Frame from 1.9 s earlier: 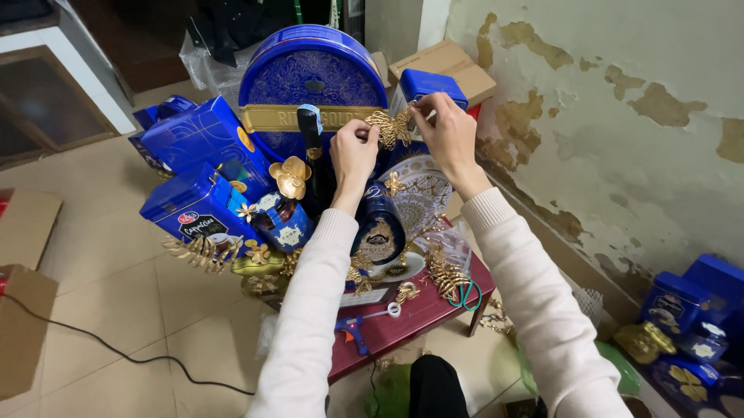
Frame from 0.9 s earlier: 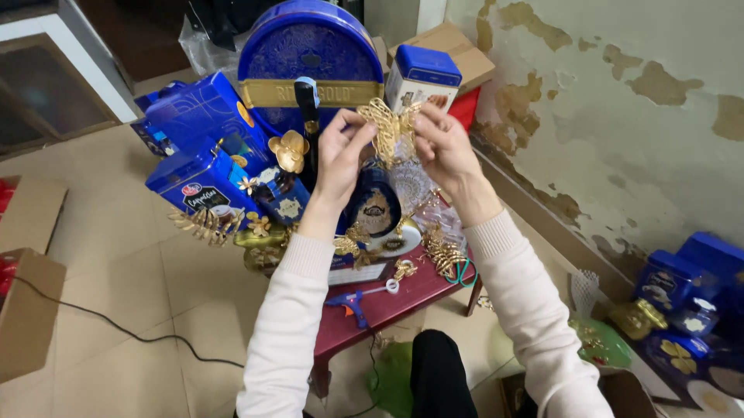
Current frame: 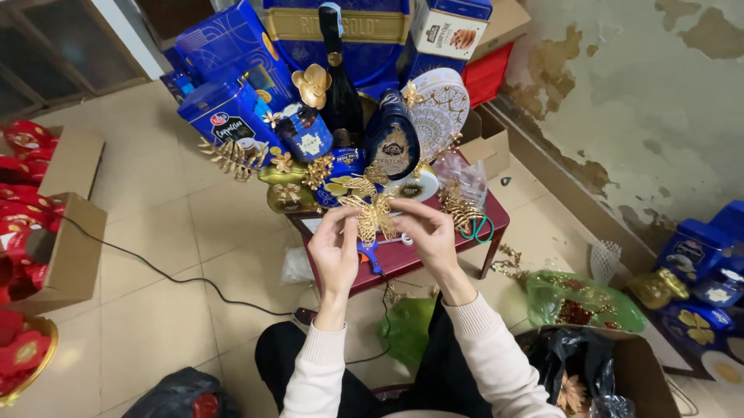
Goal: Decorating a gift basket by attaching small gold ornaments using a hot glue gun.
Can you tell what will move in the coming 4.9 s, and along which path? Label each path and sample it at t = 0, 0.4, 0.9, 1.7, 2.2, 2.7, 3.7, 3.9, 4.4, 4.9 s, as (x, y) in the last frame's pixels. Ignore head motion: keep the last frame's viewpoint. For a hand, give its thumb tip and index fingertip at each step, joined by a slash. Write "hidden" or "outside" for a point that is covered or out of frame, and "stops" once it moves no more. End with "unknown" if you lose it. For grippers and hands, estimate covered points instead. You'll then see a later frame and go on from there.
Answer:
gold butterfly ornament: (372, 216) (375, 229) (371, 245) (348, 252) (342, 238) (345, 236) (357, 235) stops
blue hot glue gun: (367, 252) (367, 252) (367, 252) (367, 251) (426, 248) (406, 250) (418, 240) (408, 247) (401, 253) (407, 256)
left hand: (355, 217)/(359, 211) (369, 230)/(366, 215) (366, 246)/(371, 234) (342, 252)/(339, 252) (338, 257)/(341, 257) (345, 256)/(348, 255) (356, 259)/(359, 257) (358, 257)/(360, 256) (360, 257)/(360, 259) (359, 253)/(360, 252)
right hand: (390, 224)/(389, 207) (387, 227)/(386, 212) (384, 248)/(379, 239) (371, 265)/(380, 259) (422, 254)/(413, 266) (399, 258)/(400, 288) (412, 250)/(413, 276) (403, 259)/(407, 277) (393, 264)/(395, 278) (402, 270)/(404, 284)

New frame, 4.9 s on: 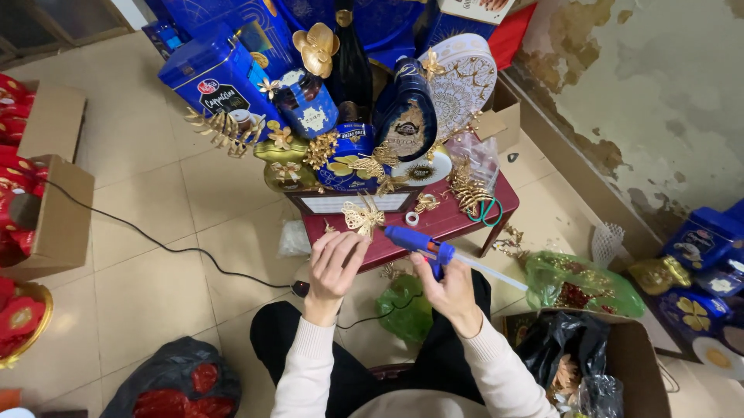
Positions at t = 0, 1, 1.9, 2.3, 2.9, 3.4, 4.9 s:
gold butterfly ornament: (365, 216) (371, 206) (418, 13) (426, 12) stops
blue hot glue gun: (418, 244) (386, 243) (372, 218) stops
left hand: (368, 240)/(368, 239) (356, 217)/(339, 208) (405, 16)/outside (407, 18)/(396, 1) (406, 14)/(399, 10) (409, 16)/(406, 6) (409, 9)/outside
right hand: (412, 258)/(414, 273) (385, 244)/(384, 253) (483, 13)/(486, 4) (446, 10)/(462, 5) (448, 11)/outside (443, 4)/outside outside

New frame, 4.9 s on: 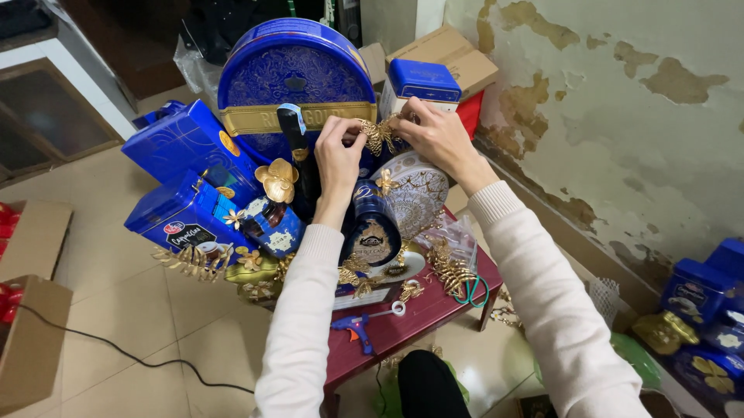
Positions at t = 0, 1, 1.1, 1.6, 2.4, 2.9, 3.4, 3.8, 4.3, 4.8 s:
gold butterfly ornament: (379, 135) (378, 133) (377, 132) (379, 133) (391, 117) (388, 116) hidden hidden hidden (401, 156)
blue hot glue gun: (353, 326) (353, 326) (353, 326) (353, 326) (353, 326) (353, 326) (381, 329) (410, 246) (452, 175) (445, 159)
left hand: (364, 135)/(363, 126) (366, 139)/(363, 128) (366, 140)/(360, 129) (356, 139)/(356, 121) (390, 115)/(385, 113) (386, 118)/(388, 110) (389, 122)/(389, 115) (390, 119)/(390, 117) (395, 142)/(390, 145) (403, 143)/(398, 147)
right hand: (393, 125)/(398, 124) (396, 125)/(395, 115) (398, 125)/(398, 113) (399, 126)/(400, 114) (416, 135)/(421, 119) (353, 340)/(375, 341) (394, 356)/(397, 345) (440, 281)/(441, 261) (436, 205)/(434, 209) (433, 185)/(418, 206)

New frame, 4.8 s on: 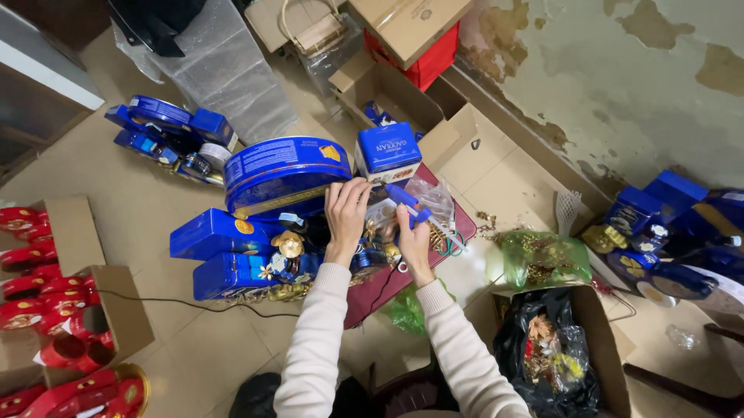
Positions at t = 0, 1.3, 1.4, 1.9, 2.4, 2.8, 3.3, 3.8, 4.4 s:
gold butterfly ornament: (373, 185) (372, 189) (372, 188) (373, 189) (368, 188) (355, 191) stops
left hand: (372, 183)/(369, 186) (370, 181)/(369, 181) (369, 182)/(369, 182) (368, 184)/(369, 182) (370, 188)/(366, 183) (342, 287)/(332, 279) (316, 387)/(302, 382) (312, 367)/(297, 363) (310, 364)/(295, 358)
right hand: (402, 207)/(392, 224) (399, 206)/(391, 217) (399, 206)/(391, 217) (399, 204)/(390, 215) (400, 202)/(391, 214) (405, 198)/(395, 210) (401, 195)/(390, 207) stops

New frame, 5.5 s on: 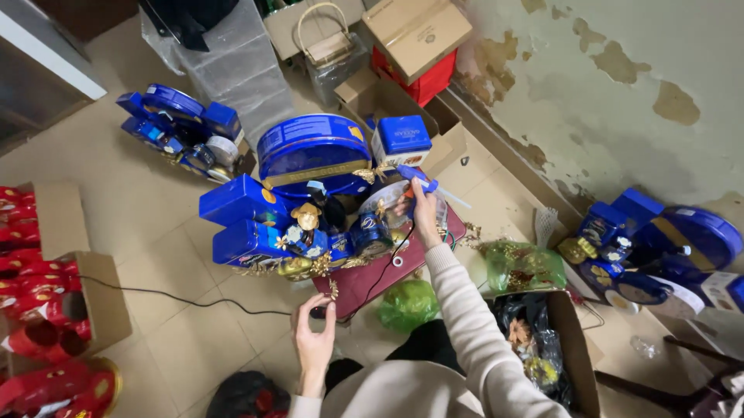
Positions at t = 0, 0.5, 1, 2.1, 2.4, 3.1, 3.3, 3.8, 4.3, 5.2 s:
left hand: (332, 307)/(321, 296) (361, 265)/(348, 255) (389, 203)/(388, 194) (391, 187)/(381, 177) (390, 187)/(379, 176) (390, 185)/(378, 181) (390, 186)/(378, 182) (391, 186)/(379, 182) (389, 181)/(378, 182) (389, 230)/(376, 226)
right hand: (417, 179)/(405, 190) (419, 180)/(407, 191) (424, 180)/(413, 193) (423, 180)/(413, 195) (423, 183)/(416, 199) (414, 186)/(416, 209) (418, 185)/(418, 212) (419, 185)/(418, 211) (419, 188)/(418, 212) (418, 181)/(415, 202)

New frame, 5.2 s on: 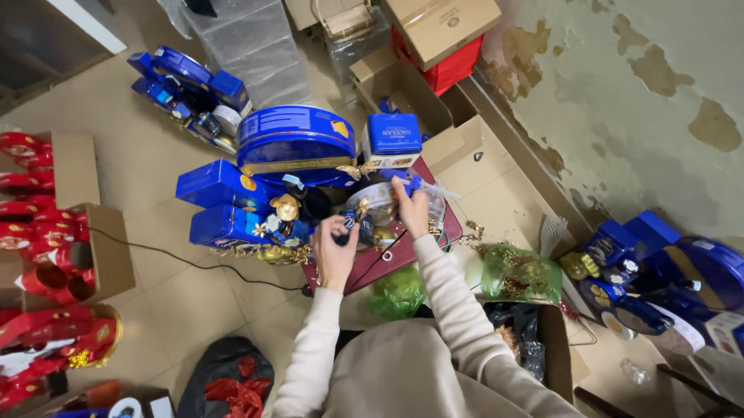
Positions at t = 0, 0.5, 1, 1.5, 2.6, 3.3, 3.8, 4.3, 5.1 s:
left hand: (357, 226)/(344, 221) (350, 239)/(341, 234) (361, 242)/(353, 235) (378, 205)/(378, 186) (369, 196)/(371, 168) (365, 194)/(369, 170) (366, 192)/(369, 169) (369, 204)/(366, 169) (368, 203)/(367, 167)

